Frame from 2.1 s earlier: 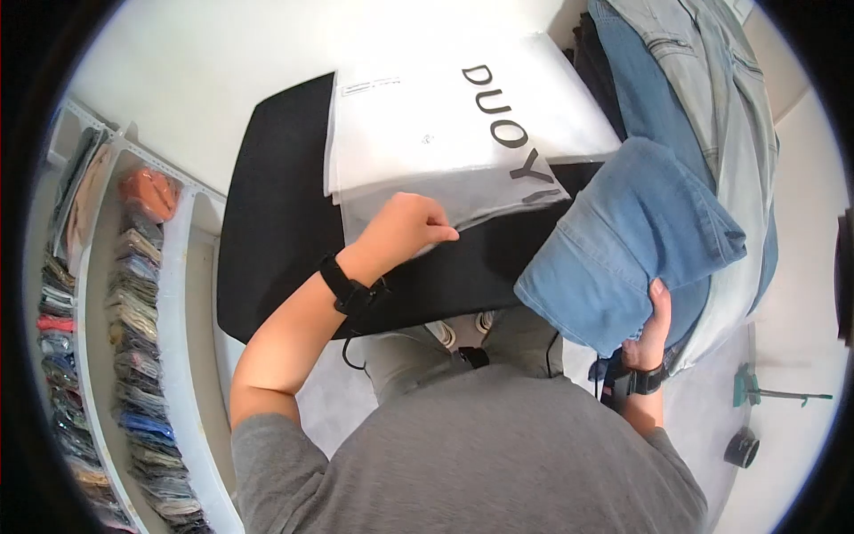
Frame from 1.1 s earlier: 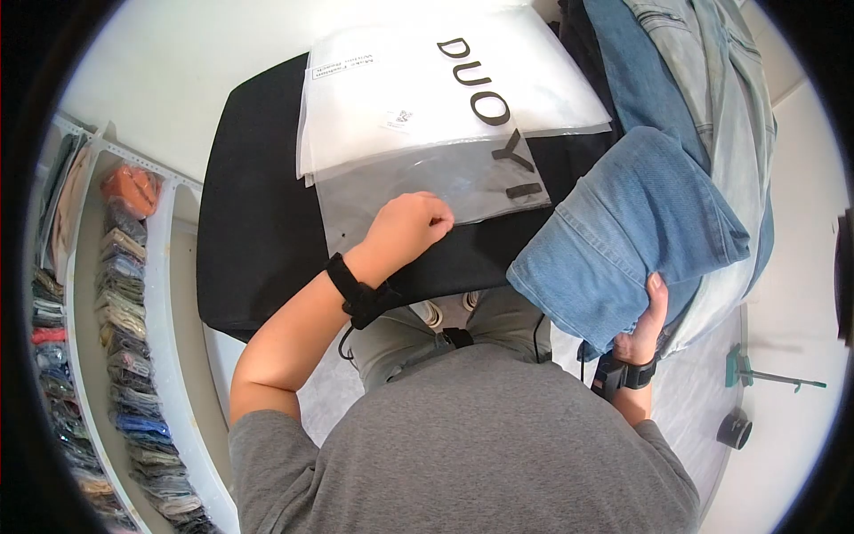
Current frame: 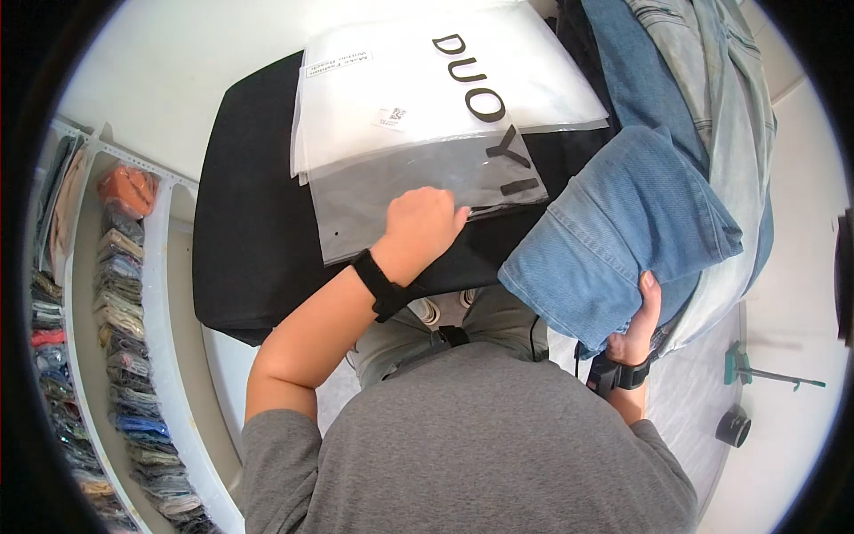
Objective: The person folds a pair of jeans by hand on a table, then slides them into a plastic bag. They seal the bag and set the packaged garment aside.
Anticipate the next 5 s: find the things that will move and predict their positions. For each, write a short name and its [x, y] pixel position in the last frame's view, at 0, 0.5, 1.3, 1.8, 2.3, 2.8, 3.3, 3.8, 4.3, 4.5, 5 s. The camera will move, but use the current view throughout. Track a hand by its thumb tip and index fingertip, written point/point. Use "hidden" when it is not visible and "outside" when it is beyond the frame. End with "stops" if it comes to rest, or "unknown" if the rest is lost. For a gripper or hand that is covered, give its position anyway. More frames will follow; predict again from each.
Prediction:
folded blue jeans: [621, 238] [608, 231] [589, 232] [502, 229] [484, 234] [461, 126] [496, 96] [471, 105] [430, 134] [441, 140] [422, 134]
clear plastic zip bag with black lettering: [416, 138] [412, 137] [413, 134] [413, 114] [405, 99] [448, 84] [499, 72] [494, 127] [456, 150] [441, 158] [424, 162]
left hand: [462, 214]/[439, 216] [397, 239]/[423, 225] [343, 238]/[375, 205] [346, 221]/[388, 173] [388, 207]/[444, 137] [512, 205]/[563, 166] [412, 198]/[421, 113] [421, 270]/[406, 203] [405, 279]/[361, 230] [391, 281]/[356, 233] [375, 286]/[369, 253]
right hand: [643, 275]/[625, 255] [632, 269]/[618, 246] [616, 276]/[603, 243] [543, 268]/[548, 216] [511, 231]/[496, 204] [503, 167]/[494, 164] [528, 109]/[521, 92] [487, 109]/[505, 107] [500, 117]/[515, 111] [395, 139]/[407, 110] [345, 184]/[349, 147]

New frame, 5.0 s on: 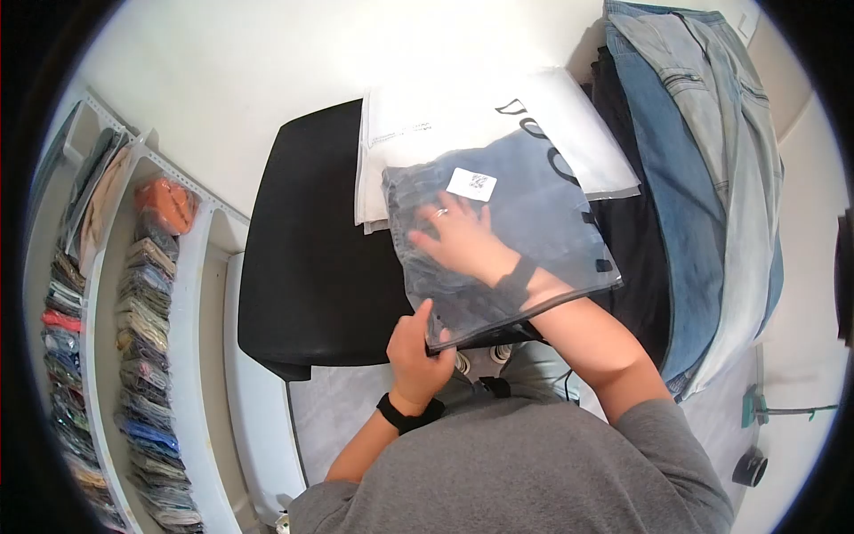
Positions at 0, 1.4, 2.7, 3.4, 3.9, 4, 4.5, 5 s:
folded blue jeans: [487, 200] [478, 207] [472, 194] [454, 180] [453, 179] [452, 179] [454, 171] [438, 163]
clear plastic zip bag with black lettering: [494, 227] [494, 226] [483, 224] [481, 217] [478, 220] [475, 222] [464, 208] [457, 199]
left hand: [441, 335]/[441, 305] [482, 346]/[502, 318] [553, 331]/[550, 300] [538, 336]/[543, 312] [527, 353]/[535, 325] [503, 382]/[518, 358] [450, 319]/[460, 283] [451, 328]/[469, 319]
right hand: [416, 240]/[419, 204] [495, 202]/[514, 161] [522, 191]/[519, 204] [467, 202]/[467, 204] [460, 223]/[469, 231] [465, 233]/[481, 237] [393, 173]/[391, 151] [362, 212]/[355, 184]

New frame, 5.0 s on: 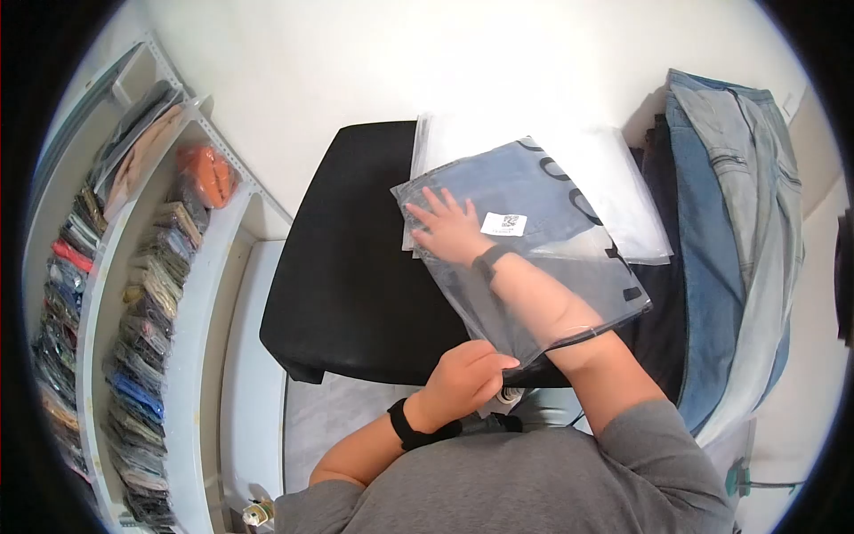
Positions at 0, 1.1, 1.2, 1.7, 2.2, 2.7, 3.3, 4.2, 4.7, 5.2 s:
folded blue jeans: [496, 203] [514, 224] [512, 231] [504, 245] [502, 257] [511, 257] [537, 266] [517, 262] [511, 253] [515, 274]
clear plastic zip bag with black lettering: [520, 247] [530, 272] [523, 278] [508, 297] [507, 306] [509, 312] [530, 313] [519, 308] stops
left hand: [491, 366]/[511, 360] [481, 390]/[512, 379] [458, 393]/[484, 382] [423, 363]/[423, 386] [410, 376]/[403, 400] [382, 368]/[375, 375] [599, 403]/[602, 397] [480, 408]/[479, 409] [403, 339]/[425, 304] [403, 346]/[419, 339]
right hand: [416, 235]/[412, 205] [453, 302]/[445, 262] [492, 383]/[472, 345] [603, 322]/[598, 326] [600, 338]/[601, 353] [602, 373]/[601, 382] [600, 373]/[594, 392] [606, 380]/[607, 395] [607, 336]/[594, 297] [623, 331]/[607, 322]

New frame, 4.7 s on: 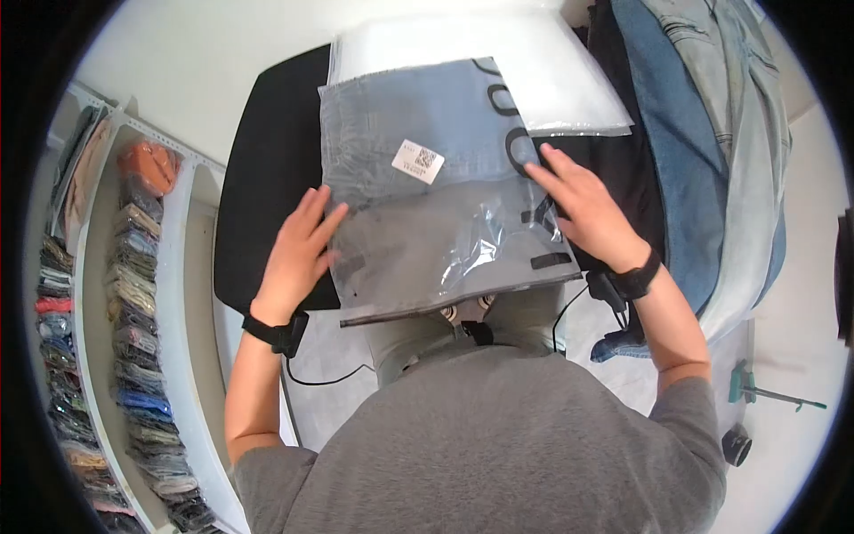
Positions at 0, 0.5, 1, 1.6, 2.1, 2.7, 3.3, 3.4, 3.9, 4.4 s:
folded blue jeans: [424, 133] [425, 151] [439, 203] [437, 207] [431, 203] stops
clear plastic zip bag with black lettering: [440, 190] [435, 189] [442, 216] [438, 216] [434, 212] [431, 205] [435, 213] stops
left hand: [334, 253]/[345, 209] [324, 258]/[339, 247] [328, 256]/[350, 280] [334, 247]/[343, 275] [404, 250]/[384, 188] [406, 246]/[389, 192] [405, 250]/[387, 194] [405, 249]/[387, 193] [404, 249]/[385, 193] [434, 273]/[437, 212]
right hand: [564, 213]/[535, 167] [577, 202]/[557, 194] [566, 219]/[561, 245] [479, 232]/[476, 185] [490, 229]/[475, 183] [484, 223]/[472, 185] [456, 209]/[448, 176] [402, 191]/[399, 171] [470, 156]/[473, 152] [464, 256]/[449, 213]

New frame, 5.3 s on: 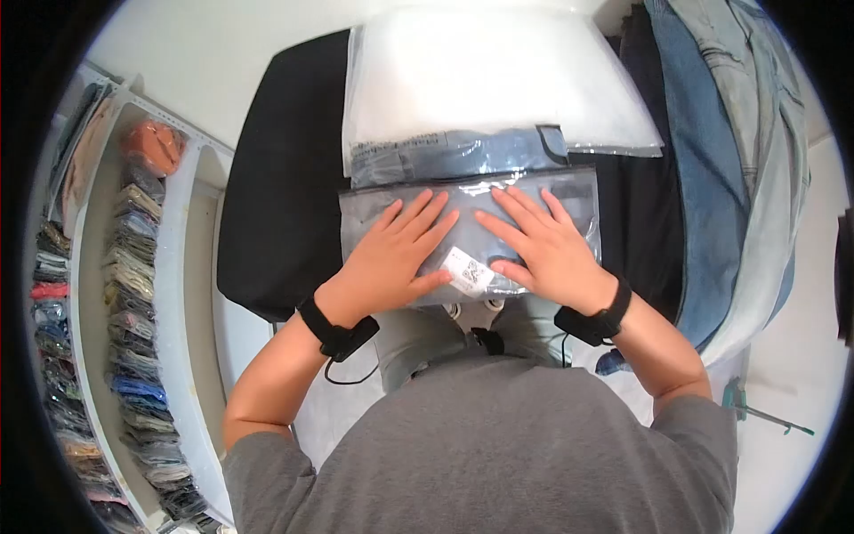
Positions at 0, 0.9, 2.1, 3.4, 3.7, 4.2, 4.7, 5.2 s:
folded blue jeans: [462, 211] [464, 208] [476, 208] [462, 212] [461, 213] [480, 181] [439, 101] [454, 192]
clear plastic zip bag with black lettering: [467, 219] [469, 217] [483, 220] [464, 221] [463, 220] [480, 181] [439, 101] [454, 195]
right hand: [497, 266]/[484, 217] [530, 256]/[523, 209] [578, 180]/[578, 187] [533, 226]/[540, 183] [536, 226]/[542, 186] [621, 222]/[592, 157] [539, 138]/[536, 116] [549, 192]/[536, 202]

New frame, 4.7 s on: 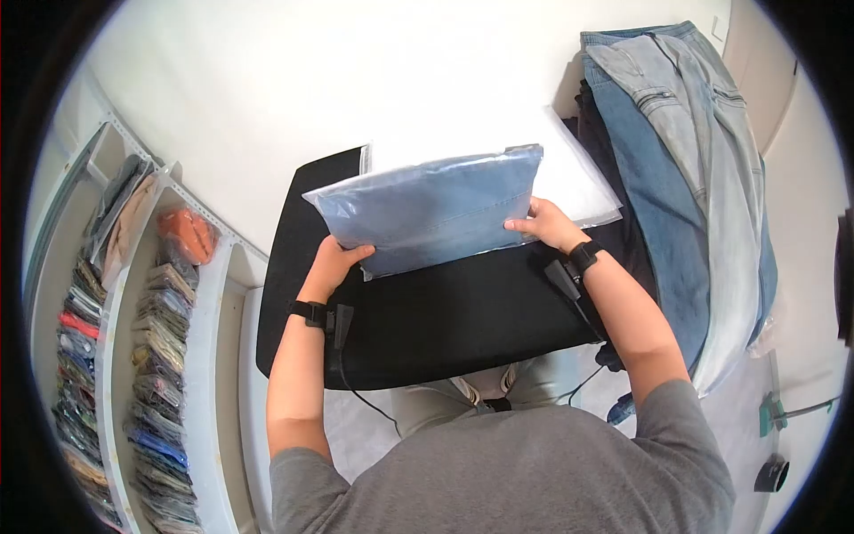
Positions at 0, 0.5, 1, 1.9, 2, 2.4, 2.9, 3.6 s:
folded blue jeans: [430, 211] [449, 281] [442, 283] [328, 231] [301, 196] [312, 201] [320, 188] [320, 188]
clear plastic zip bag with black lettering: [430, 211] [449, 283] [443, 286] [328, 231] [301, 196] [312, 201] [320, 188] [320, 188]
left hand: [373, 251]/[366, 232] [366, 289]/[376, 305] [370, 303]/[379, 301] [256, 269]/[267, 253] [250, 238]/[260, 227] [303, 223]/[299, 222] [318, 205]/[332, 235] [320, 246]/[324, 267]
right hand: [506, 227]/[503, 210] [518, 268]/[514, 279] [521, 289]/[515, 281] [495, 248]/[478, 239] [511, 257]/[495, 249] [592, 307]/[587, 303] [581, 324]/[576, 311] [686, 144]/[703, 132]

